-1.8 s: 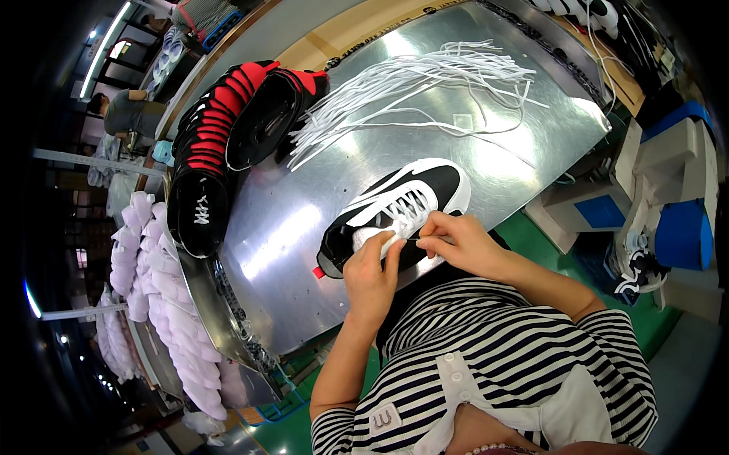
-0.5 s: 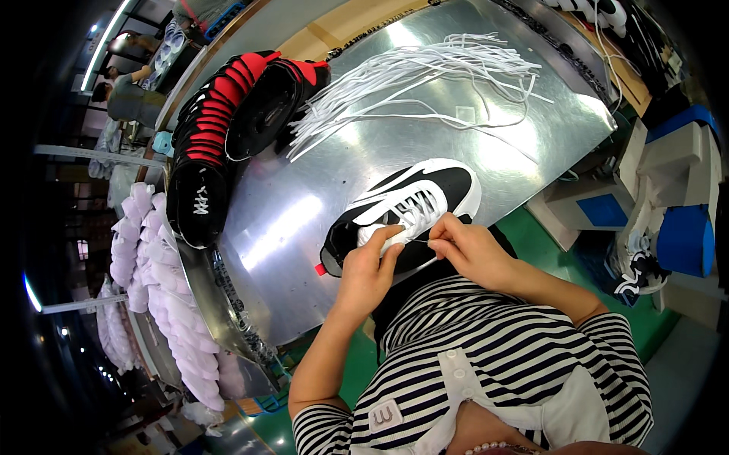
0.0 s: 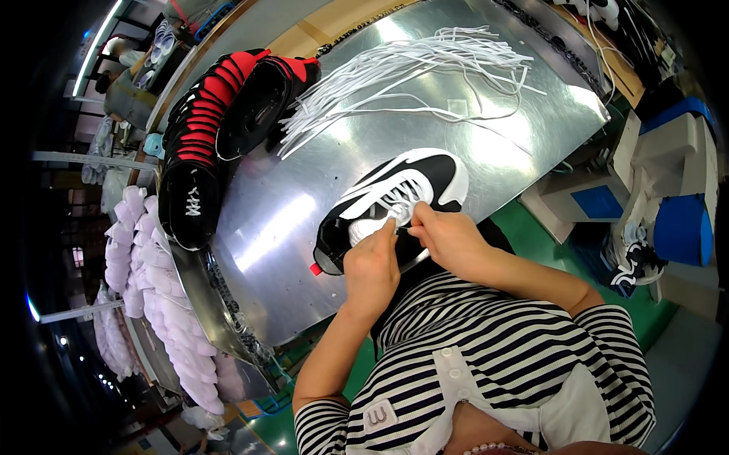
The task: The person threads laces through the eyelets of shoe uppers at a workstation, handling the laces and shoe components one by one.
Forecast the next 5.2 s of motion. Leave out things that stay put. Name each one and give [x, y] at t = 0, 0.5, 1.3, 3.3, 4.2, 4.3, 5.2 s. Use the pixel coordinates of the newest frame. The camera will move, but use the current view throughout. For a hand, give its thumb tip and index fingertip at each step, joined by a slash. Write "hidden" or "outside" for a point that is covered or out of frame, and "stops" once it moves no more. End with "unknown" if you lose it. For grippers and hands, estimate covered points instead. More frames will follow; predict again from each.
black and white shoe upper: [390, 205] [399, 204] [401, 228] [198, 218] stops
black and white shoe upper: [252, 108] [252, 108] [252, 108] [227, 133] [359, 254] [359, 254] [352, 252]
white shoelace: [401, 201] [405, 197] [429, 216] [199, 217] stops
white shoelace: hidden hidden hidden [338, 144] [454, 189] [456, 193] [385, 211]
lacing awl tool: [415, 227] [426, 206] [445, 169] [364, 136] [483, 181] [493, 199] [402, 209]
left hand: [395, 236]/[395, 220] [405, 241]/[401, 224] [396, 275]/[386, 259] [252, 131]/[248, 128] [458, 270]/[441, 215] [479, 262]/[485, 235] [353, 251]/[346, 239]
right hand: [413, 230]/[421, 225] [410, 230]/[414, 221] [436, 178]/[438, 161] [351, 146]/[348, 143] [489, 191]/[471, 178] [490, 206]/[475, 193] [389, 220]/[386, 217]

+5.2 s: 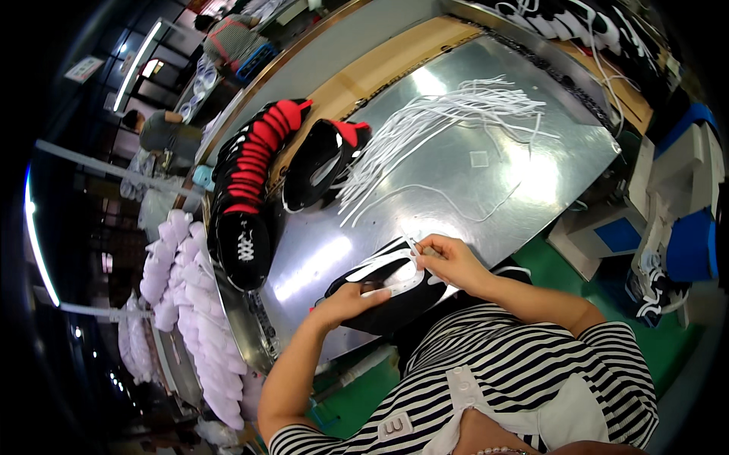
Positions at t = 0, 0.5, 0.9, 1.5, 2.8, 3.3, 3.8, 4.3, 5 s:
black and white shoe upper: [385, 287] [372, 249] [376, 258] [365, 271] [359, 264] [316, 220] [403, 254] [400, 253] [410, 245]
white shoelace: [415, 253] [405, 247] [409, 263] [419, 264] [406, 251] [384, 239] [439, 261] [430, 246] [421, 227]
lacing awl tool: [429, 251] [426, 244] [428, 256] [426, 254] [448, 206] [503, 298] [450, 242] [435, 208] [445, 257]
left hand: [386, 287]/[380, 277] [385, 246]/[409, 244] [393, 252]/[410, 251] [409, 264]/[414, 256] [391, 277]/[385, 268] [332, 250]/[324, 241] [410, 273]/[405, 265] [413, 269]/[409, 253] [423, 247]/[414, 251]
right hand: [418, 260]/[416, 259] [413, 250]/[414, 254] [416, 264]/[421, 265] [427, 254]/[426, 245] [427, 221]/[430, 211] [491, 308]/[496, 301] [434, 249]/[448, 248] [417, 216]/[429, 230] [445, 260]/[452, 254]

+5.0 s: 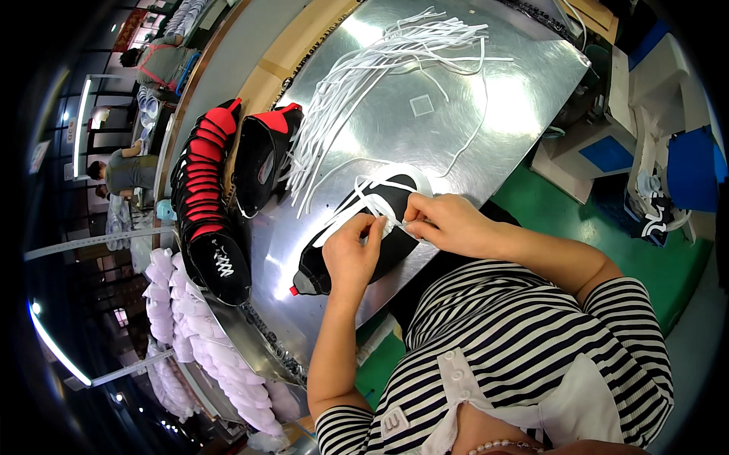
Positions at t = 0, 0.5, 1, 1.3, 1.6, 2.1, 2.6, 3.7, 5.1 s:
black and white shoe upper: [362, 225] [362, 237] [357, 259] [357, 261] [353, 259] [327, 270] [333, 260] [309, 259] hidden
white shoelace: [374, 199] [370, 209] [372, 222] [371, 224] [390, 242] [332, 287] [351, 288] [371, 294] hidden
lacing awl tool: [408, 225] [394, 227] [412, 240] [424, 248] [437, 258] [470, 333] hidden hidden hidden
left hand: [382, 220]/[375, 226] [381, 241]/[376, 228] [387, 254]/[382, 240] [390, 259]/[384, 244] [379, 274]/[376, 257] [375, 244]/[374, 247] [378, 244]/[379, 244] [413, 317]/[380, 249] [395, 244]/[384, 217]
right hand: [409, 229]/[415, 221] [395, 232]/[402, 222] [409, 248]/[403, 236] [405, 249]/[406, 238] [437, 249]/[432, 239] [437, 337]/[446, 326] [439, 340]/[423, 340] [466, 309]/[455, 316] unknown

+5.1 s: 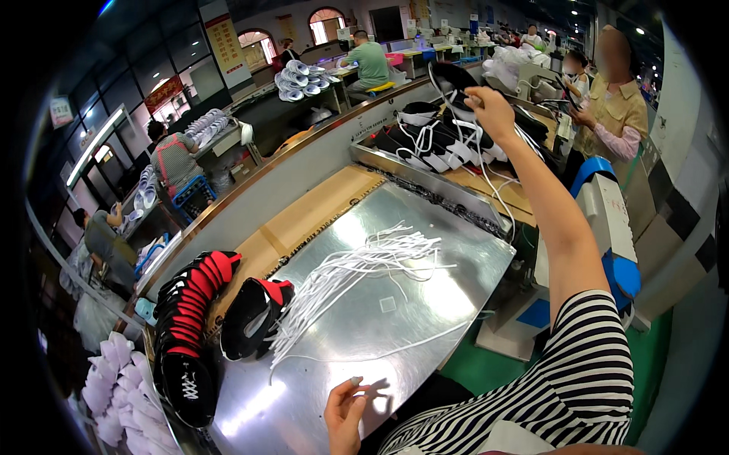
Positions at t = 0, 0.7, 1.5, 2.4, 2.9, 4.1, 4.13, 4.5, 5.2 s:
black and white shoe upper: [456, 89] [451, 114] stops
black and white shoe upper: [251, 318] [251, 318] [306, 430] [302, 420] [309, 399] [325, 414] [322, 411] [321, 395] [308, 396]
white shoelace: [478, 148] [482, 178] stops
white shoelace: [382, 355] [340, 364] [294, 376] [336, 407] [343, 396] [364, 419] [364, 418] [353, 401] [337, 391]
lacing awl tool: hidden [387, 356] [263, 351] [331, 383] [350, 378] hidden hidden [363, 346] [365, 370]
left hand: [364, 400]/[356, 382] [227, 356]/[218, 355] [368, 410]/[366, 398] [300, 400]/[325, 398] [321, 391]/[338, 387] [346, 405]/[336, 393] [348, 404]/[337, 392] [337, 397]/[342, 388] [332, 409]/[324, 403]
right hand: [467, 104]/[467, 93] [379, 360]/[376, 354] [260, 361]/[259, 356] [316, 388]/[320, 390] [334, 387]/[340, 390] [349, 396]/[346, 380] [348, 395]/[345, 381] [351, 366]/[348, 342] [350, 379]/[354, 371]

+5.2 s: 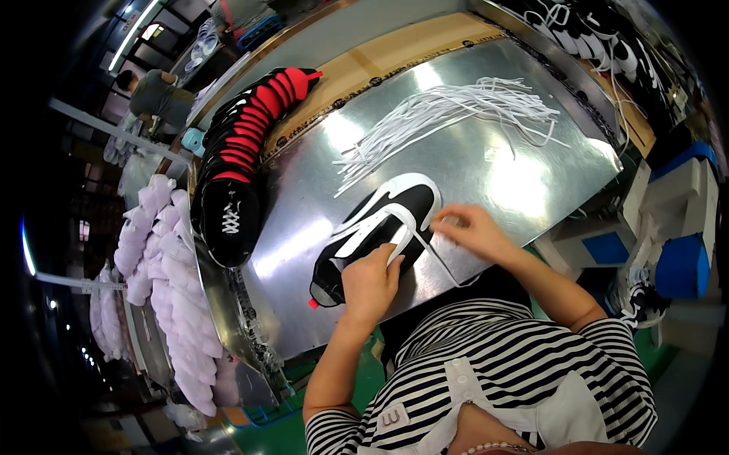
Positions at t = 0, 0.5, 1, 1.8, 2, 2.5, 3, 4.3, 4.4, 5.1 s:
black and white shoe upper: [376, 237] [298, 169] [412, 236] [416, 244] [418, 238] [421, 232] [428, 239] [422, 241] [423, 241] [433, 229]
white shoelace: [419, 237] [392, 238] [461, 231] [445, 212] [456, 204] [445, 218] [458, 218] [452, 246] [453, 246] [322, 251]
lacing awl tool: [451, 221] hidden hidden [453, 193] [461, 204] [457, 240] [458, 244] [487, 199] [487, 200] [498, 196]
left hand: [402, 258]/[395, 248] [308, 217]/[292, 205] [421, 257]/[413, 235] [441, 234]/[430, 233] [441, 232]/[430, 235] [437, 233]/[427, 234] [437, 253]/[442, 239] [423, 233]/[422, 230] [424, 234]/[424, 231] [206, 276]/[205, 278]
right hand: [433, 226]/[437, 220] [484, 303]/[489, 292] [476, 239]/[463, 236] [439, 199]/[436, 190] [455, 209]/[460, 196] [458, 243]/[464, 237] [464, 254]/[468, 244] [467, 210]/[475, 199] [466, 212]/[475, 200] [480, 217]/[485, 198]

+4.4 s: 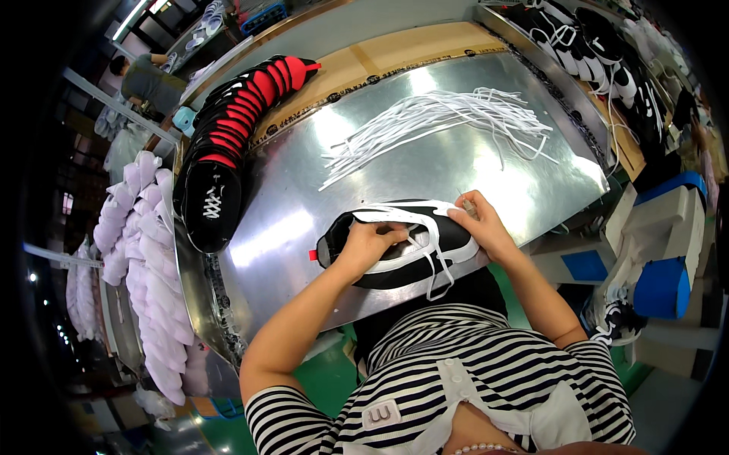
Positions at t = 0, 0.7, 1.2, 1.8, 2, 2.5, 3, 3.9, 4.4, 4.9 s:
black and white shoe upper: [401, 242] [413, 232] [435, 215] [416, 224] [414, 224] [417, 226] [418, 225] [423, 231] [420, 237] [419, 237]
white shoelace: [431, 250] [299, 244] [450, 218] [434, 229] [433, 228] [434, 227] [434, 230] [447, 258] [444, 246] [329, 240]
lacing awl tool: [469, 207] [481, 204] [493, 199] [448, 206] [450, 207] [443, 213] [439, 214] hidden hidden hidden
left hand: [403, 235]/[403, 232] [182, 261]/[181, 263] [404, 203]/[405, 197] [398, 194]/[401, 223] [417, 214]/[403, 207] [423, 202]/[420, 211] [423, 206]/[418, 205] [427, 232]/[425, 236] [424, 230]/[418, 216] [150, 311]/[141, 295]
right hand: [447, 217]/[456, 206] [461, 223]/[467, 205] [476, 203]/[474, 196] [432, 209]/[440, 193] [433, 210]/[442, 193] [431, 219]/[440, 202] [431, 220]/[440, 205] [434, 223]/[440, 219] [441, 204]/[437, 200] [443, 194]/[446, 186]

